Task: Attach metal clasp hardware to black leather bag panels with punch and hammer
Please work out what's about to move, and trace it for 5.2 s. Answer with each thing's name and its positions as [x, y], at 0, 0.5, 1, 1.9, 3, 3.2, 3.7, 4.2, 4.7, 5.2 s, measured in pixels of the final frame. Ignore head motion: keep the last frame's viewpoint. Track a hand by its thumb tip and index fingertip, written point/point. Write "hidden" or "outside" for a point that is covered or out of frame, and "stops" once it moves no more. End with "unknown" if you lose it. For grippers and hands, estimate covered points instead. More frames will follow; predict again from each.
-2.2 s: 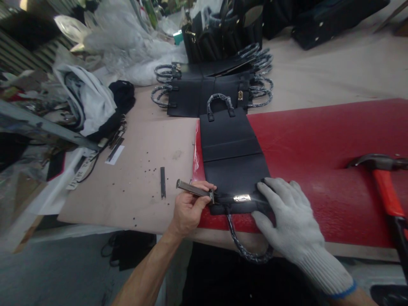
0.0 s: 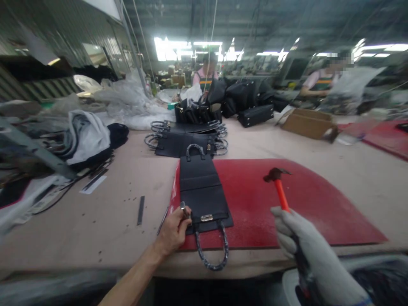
claw hammer with orange and black handle: [286, 212] [262, 200] [287, 176] [265, 213] [271, 222] stops
black leather bag panel with handles: [203, 190] [203, 190] [203, 190] [203, 190] [203, 190] [203, 190] [202, 200] [201, 197] stops
two-pronged metal punch: [185, 211] [191, 207] [193, 206] [190, 209] [182, 198] [188, 207] [193, 212] [201, 204] [201, 206] [203, 207]
left hand: [188, 218]/[193, 212] [190, 217]/[193, 215] [191, 217]/[194, 215] [190, 218]/[194, 214] [191, 204]/[191, 204] [197, 213]/[198, 213] [203, 217]/[201, 218] [211, 208]/[210, 211] [211, 212]/[211, 214] [213, 214]/[213, 216]
right hand: [283, 208]/[279, 212] [251, 204]/[251, 214] [256, 191]/[248, 186] [262, 215]/[261, 207] [227, 242]/[220, 231] [230, 256]/[226, 252] [225, 242]/[219, 245] [219, 239]/[213, 233] [215, 241]/[211, 239] [215, 239]/[211, 239]

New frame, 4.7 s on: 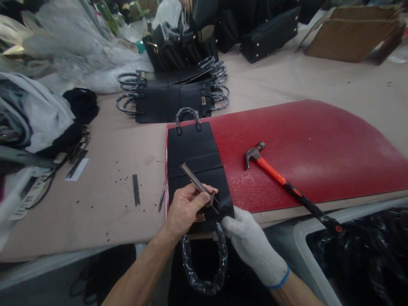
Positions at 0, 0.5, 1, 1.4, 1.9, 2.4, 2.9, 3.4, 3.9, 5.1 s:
claw hammer with orange and black handle: [285, 183] [285, 183] [285, 183] [285, 183] [285, 183] [285, 183] [285, 183] [285, 183] [283, 181] [407, 192]
two-pronged metal punch: [198, 184] [201, 184] [203, 187] [202, 188] [201, 187] [208, 179] [215, 187] [221, 194] [222, 196] [229, 200]
left hand: [212, 191]/[213, 191] [215, 193]/[216, 192] [216, 194]/[217, 192] [215, 194]/[216, 192] [213, 196]/[216, 192] [215, 190]/[218, 188] [218, 195]/[222, 193] [222, 198]/[225, 196] [223, 200]/[226, 198] [225, 202]/[229, 202]
right hand: [220, 220]/[215, 216] [220, 219]/[216, 216] [221, 220]/[221, 223] [220, 220]/[221, 225] [222, 221]/[221, 224] [222, 210]/[224, 216] [225, 225]/[220, 226] [272, 215]/[266, 204] [286, 186]/[281, 179] [404, 255]/[386, 248]

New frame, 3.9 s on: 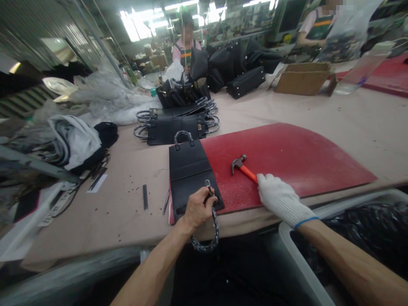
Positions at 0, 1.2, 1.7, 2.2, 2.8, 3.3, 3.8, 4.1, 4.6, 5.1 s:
claw hammer with orange and black handle: [263, 184] [291, 165] [273, 177] [265, 177] stops
two-pronged metal punch: [210, 188] [216, 189] [217, 189] [213, 190] [125, 193] [126, 204] stops
left hand: [213, 197]/[215, 195] [215, 198]/[218, 198] [219, 196]/[222, 193] [218, 195]/[220, 193] [130, 195]/[129, 205] [182, 209]/[184, 207] [184, 212]/[188, 212] [178, 214]/[185, 217] [177, 221]/[188, 214] [187, 217]/[195, 208]
right hand: [262, 185]/[260, 182] [268, 181]/[276, 188] [276, 178]/[273, 180] unknown

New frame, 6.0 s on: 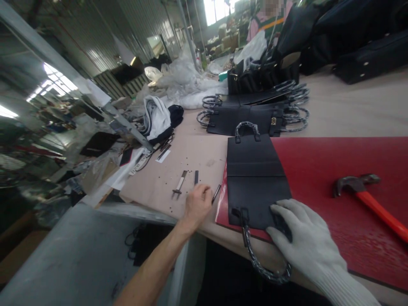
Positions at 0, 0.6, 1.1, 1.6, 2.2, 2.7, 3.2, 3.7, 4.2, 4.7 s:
claw hammer with orange and black handle: [392, 223] [392, 223] [392, 223] [392, 223] [392, 223] [392, 223] [392, 223] [392, 223] [401, 247] [341, 225]
flat dark metal chisel: [196, 178] [196, 183] [222, 192] [222, 193] [230, 192] [241, 199] [243, 198] [245, 200] [249, 203] [250, 204]
left hand: [209, 191]/[212, 191] [199, 183]/[196, 185] [222, 189]/[219, 184] [225, 195]/[221, 190] [236, 194]/[231, 191] [247, 201]/[247, 200] [247, 202]/[246, 201] [249, 207]/[251, 203] [252, 209]/[255, 206] [253, 210]/[257, 208]
right hand: [273, 223]/[273, 209] [273, 227]/[272, 210] [273, 225]/[272, 209] [273, 225]/[272, 209] [273, 226]/[273, 209] [273, 227]/[273, 209] [273, 226]/[273, 209] [335, 225]/[333, 209] [399, 245]/[402, 237] [329, 223]/[351, 220]

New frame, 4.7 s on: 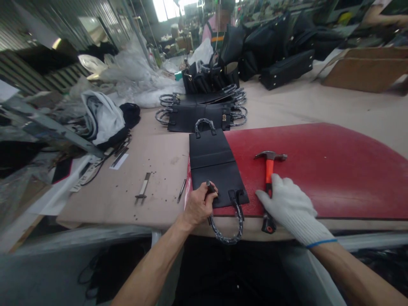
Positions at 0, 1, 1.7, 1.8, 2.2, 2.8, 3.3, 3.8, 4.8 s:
claw hammer with orange and black handle: [269, 187] [269, 184] [272, 197] [274, 186] [247, 181] [247, 184] [247, 185] [247, 185] [253, 176]
right hand: [262, 187]/[274, 182] [265, 189]/[273, 200] [264, 200]/[272, 208] [265, 191]/[272, 201] [239, 184]/[243, 187] [240, 184]/[245, 189] [240, 185]/[245, 189] [240, 185]/[245, 189] [250, 175]/[256, 185]

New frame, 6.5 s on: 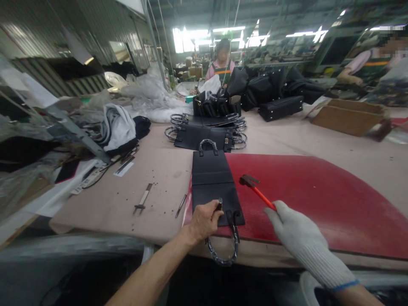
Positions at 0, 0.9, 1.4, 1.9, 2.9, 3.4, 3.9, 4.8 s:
flat dark metal chisel: [220, 205] [184, 184] [169, 191] [168, 193] [166, 198] stops
thin round metal punch: [182, 205] [182, 205] [182, 205] [177, 198] [209, 204] [208, 205] [215, 207] [218, 207]
left hand: [219, 211]/[222, 211] [192, 188]/[190, 187] [176, 195]/[175, 198] [179, 191]/[176, 195] [209, 201]/[208, 201] [209, 202]/[208, 201] [216, 208]/[221, 212] [217, 209]/[220, 212]
right hand: [272, 209]/[275, 215] [224, 220]/[223, 202] [224, 217]/[223, 201] [224, 219]/[223, 202] [223, 219]/[223, 202] [224, 219]/[223, 202] [224, 219]/[223, 202] [278, 213]/[275, 209]

